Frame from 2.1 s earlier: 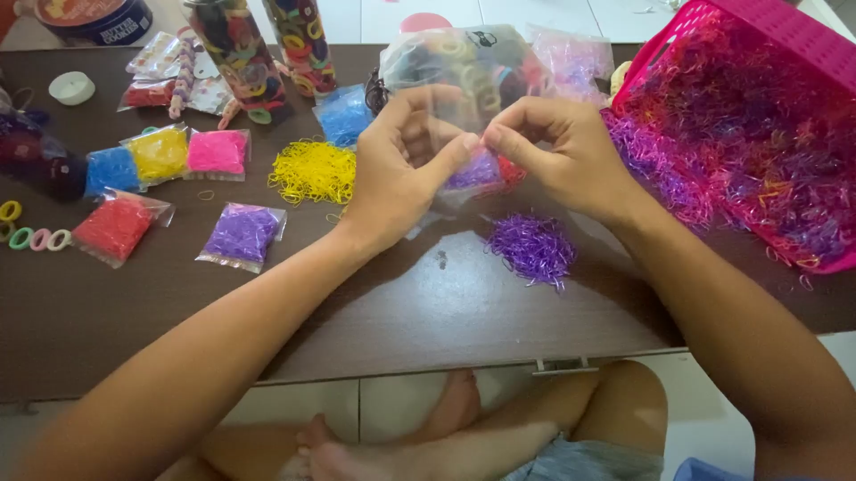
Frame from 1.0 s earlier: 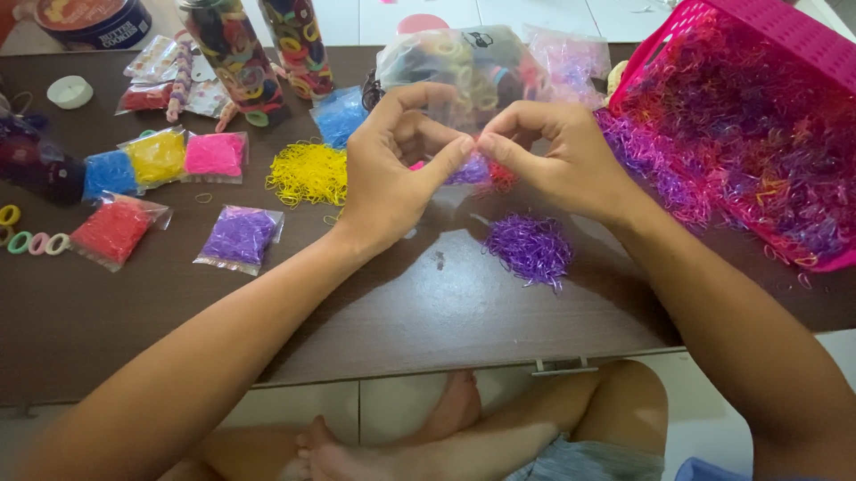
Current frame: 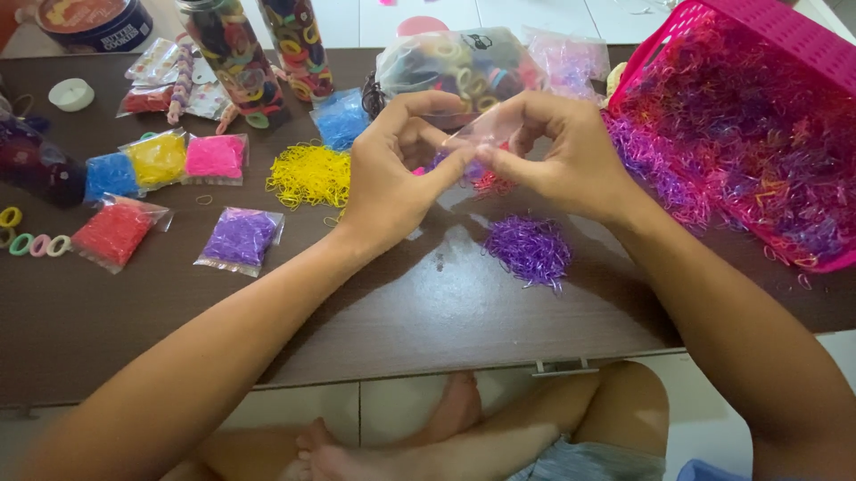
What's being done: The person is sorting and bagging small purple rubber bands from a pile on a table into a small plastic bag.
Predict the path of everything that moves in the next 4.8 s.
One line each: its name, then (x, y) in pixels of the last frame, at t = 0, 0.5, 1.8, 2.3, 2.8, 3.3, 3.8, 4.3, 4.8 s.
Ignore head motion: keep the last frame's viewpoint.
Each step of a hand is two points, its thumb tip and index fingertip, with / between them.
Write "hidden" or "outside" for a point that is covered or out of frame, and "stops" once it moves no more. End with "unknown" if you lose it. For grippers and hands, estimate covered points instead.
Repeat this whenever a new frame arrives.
small clear plastic bag of purple rubber bands: (471, 144) (474, 144) (479, 137) (475, 136) (481, 140) (483, 174) (480, 176) (474, 181) (485, 187)
left hand: (470, 157)/(456, 101) (460, 146)/(446, 94) (461, 145)/(437, 74) (456, 142)/(448, 97) (468, 151)/(453, 95) (469, 180)/(463, 131) (479, 200)/(481, 141) (481, 194)/(489, 163) (472, 205)/(500, 178)
right hand: (486, 158)/(482, 134) (492, 145)/(487, 92) (501, 136)/(489, 138) (499, 134)/(491, 141) (497, 136)/(484, 140) (522, 119)/(518, 89) (521, 122)/(529, 122) (514, 139)/(518, 139) (502, 175)/(501, 167)

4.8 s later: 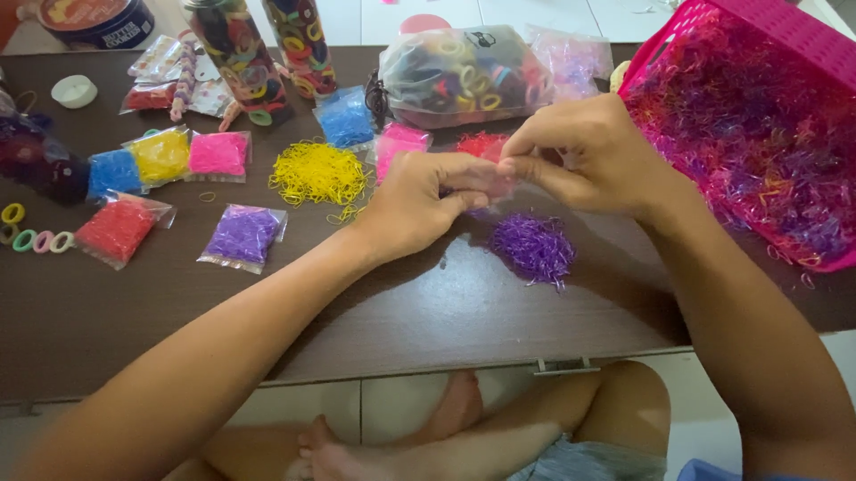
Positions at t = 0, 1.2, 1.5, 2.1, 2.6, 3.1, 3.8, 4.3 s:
small clear plastic bag of purple rubber bands: (490, 184) (503, 177) (505, 178) (495, 172) (483, 166) (479, 158) (441, 124) (455, 135)
left hand: (476, 203)/(505, 176) (485, 200)/(496, 193) (487, 200)/(496, 194) (491, 214)/(498, 187) (505, 226)/(482, 115) (467, 198)/(477, 120) (450, 167)/(446, 95) (454, 175)/(451, 101)
right hand: (508, 173)/(506, 165) (514, 140)/(522, 140) (520, 137)/(526, 141) (516, 133)/(520, 135) (511, 131)/(511, 129) (548, 84)/(532, 65) (509, 219)/(488, 219) (515, 184)/(512, 182)

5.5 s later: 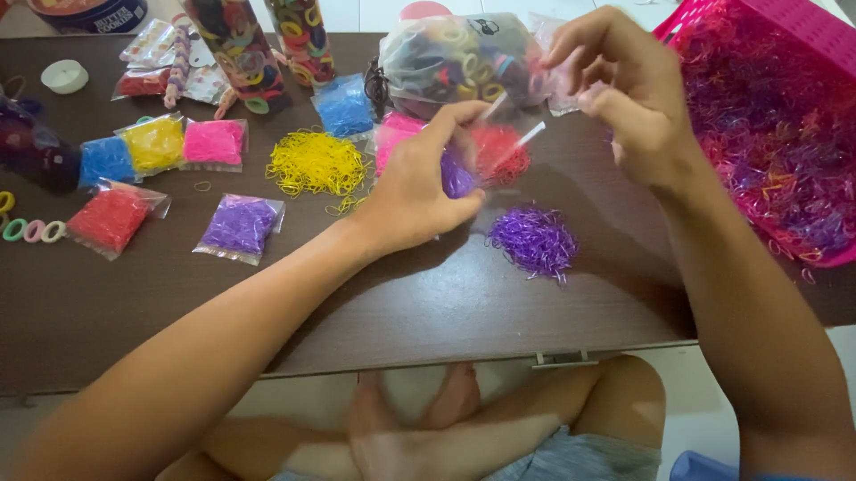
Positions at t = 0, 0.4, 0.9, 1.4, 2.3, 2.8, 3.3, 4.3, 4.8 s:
small clear plastic bag of purple rubber bands: (481, 152) (467, 131) (470, 134) (475, 143) (485, 166) (484, 170) (484, 173) (481, 177) (461, 128)
pinch of purple rubber bands: hidden hidden (517, 209) (528, 191) hidden hidden hidden hidden hidden
left hand: (472, 196)/(487, 108) (465, 174)/(462, 86) (467, 176)/(464, 87) (468, 185)/(474, 99) (475, 213)/(495, 121) (472, 211)/(501, 119) (471, 212)/(501, 120) (474, 211)/(500, 128) (457, 169)/(470, 76)
right hand: (588, 102)/(562, 70) (544, 197)/(505, 194) (536, 203)/(518, 205) (540, 189)/(534, 189) (513, 147)/(505, 134) (525, 207)/(499, 198) (511, 191)/(477, 185) (503, 200)/(478, 188) (565, 88)/(551, 76)

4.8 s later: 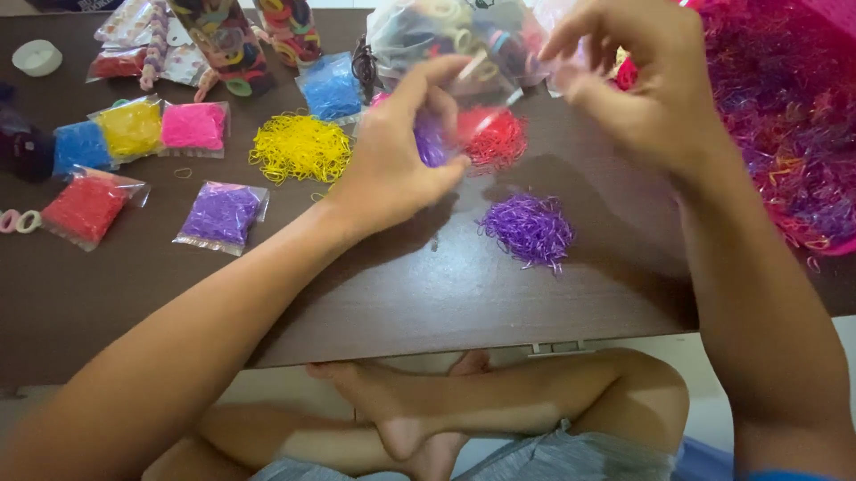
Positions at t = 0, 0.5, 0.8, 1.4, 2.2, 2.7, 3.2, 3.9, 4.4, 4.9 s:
small clear plastic bag of purple rubber bands: (455, 115) (446, 105) (450, 111) (458, 118) (470, 134) (471, 140) (472, 159) stops
left hand: (451, 159)/(464, 59) (450, 147)/(451, 49) (449, 153)/(454, 55) (455, 160)/(462, 67) (461, 178)/(478, 83) (464, 185)/(483, 85) (471, 192)/(495, 99) (466, 202)/(494, 109) (473, 199)/(500, 113) (479, 198)/(503, 114)
right hand: (566, 71)/(551, 59) (566, 187)/(513, 192) (554, 204)/(532, 197) (556, 192)/(529, 180) (550, 88)/(555, 66) (550, 115)/(530, 103) (490, 192)/(465, 172) (486, 201)/(459, 182) (492, 191)/(478, 189) (490, 189)/(491, 190)

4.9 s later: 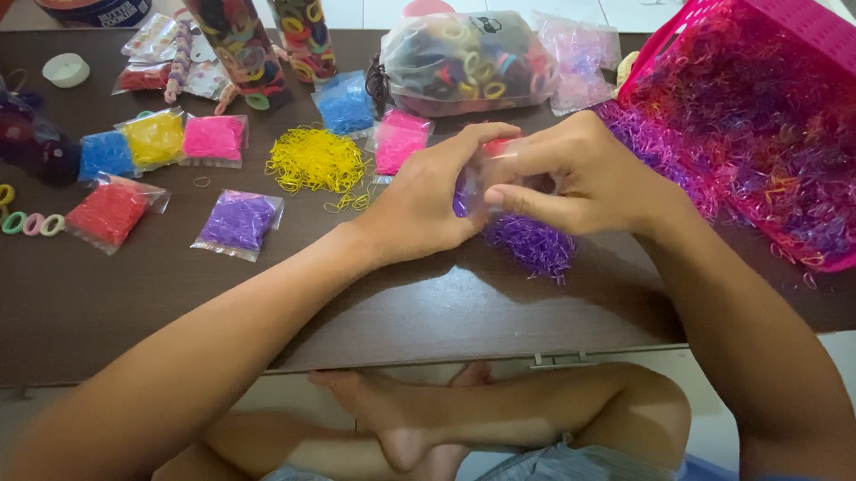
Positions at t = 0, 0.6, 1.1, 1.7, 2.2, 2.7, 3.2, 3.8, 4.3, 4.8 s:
small clear plastic bag of purple rubber bands: (481, 179) (480, 186) (481, 180) (478, 186) (475, 188) (481, 182) (488, 174) (460, 122) (471, 133) (472, 135)
left hand: (488, 210)/(512, 130) (474, 219)/(512, 136) (490, 211)/(508, 133) (484, 215)/(518, 142) (477, 222)/(514, 151) (478, 216)/(509, 142) (475, 215)/(501, 133) (458, 169)/(460, 91) (461, 177)/(477, 99) (465, 181)/(479, 100)
right hand: (499, 202)/(499, 202) (495, 221)/(487, 213) (500, 194)/(487, 184) (492, 204)/(487, 206) (487, 217)/(485, 214) (496, 195)/(518, 198) (511, 199)/(502, 187) (567, 158)/(529, 148) (578, 222)/(559, 206) (580, 202)/(560, 196)

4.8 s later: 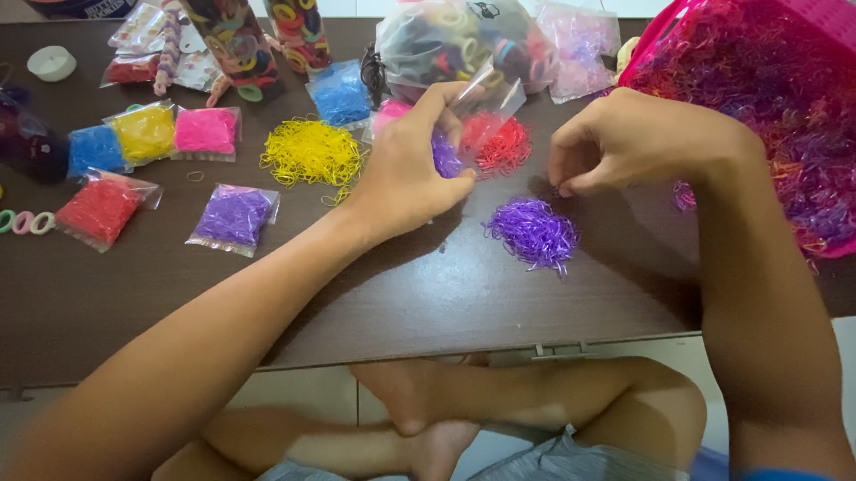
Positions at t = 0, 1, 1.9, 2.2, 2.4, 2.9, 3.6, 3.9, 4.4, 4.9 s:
small clear plastic bag of purple rubber bands: (469, 126) (476, 136) (481, 144) (484, 145) (484, 146) (483, 146) (486, 146) (486, 146) (481, 155) (482, 157)
pinch of purple rubber bands: (559, 196) (553, 188) (543, 173) (543, 182) (544, 173) (548, 181) (525, 99) hidden hidden hidden
left hand: (463, 173)/(476, 90) (466, 182)/(480, 101) (469, 188)/(484, 111) (470, 188)/(487, 112) (469, 189)/(485, 112) (469, 191)/(487, 111) (470, 196)/(487, 114) (467, 195)/(485, 112) (471, 198)/(490, 114) (475, 201)/(500, 113)
right hand: (579, 192)/(559, 187) (569, 183)/(549, 178) (555, 169)/(557, 167) (557, 177)/(548, 174) (560, 166)/(557, 164) (563, 180)/(543, 171) (536, 92)/(538, 75) (564, 115)/(549, 97) (510, 165)/(495, 136) (511, 185)/(485, 167)

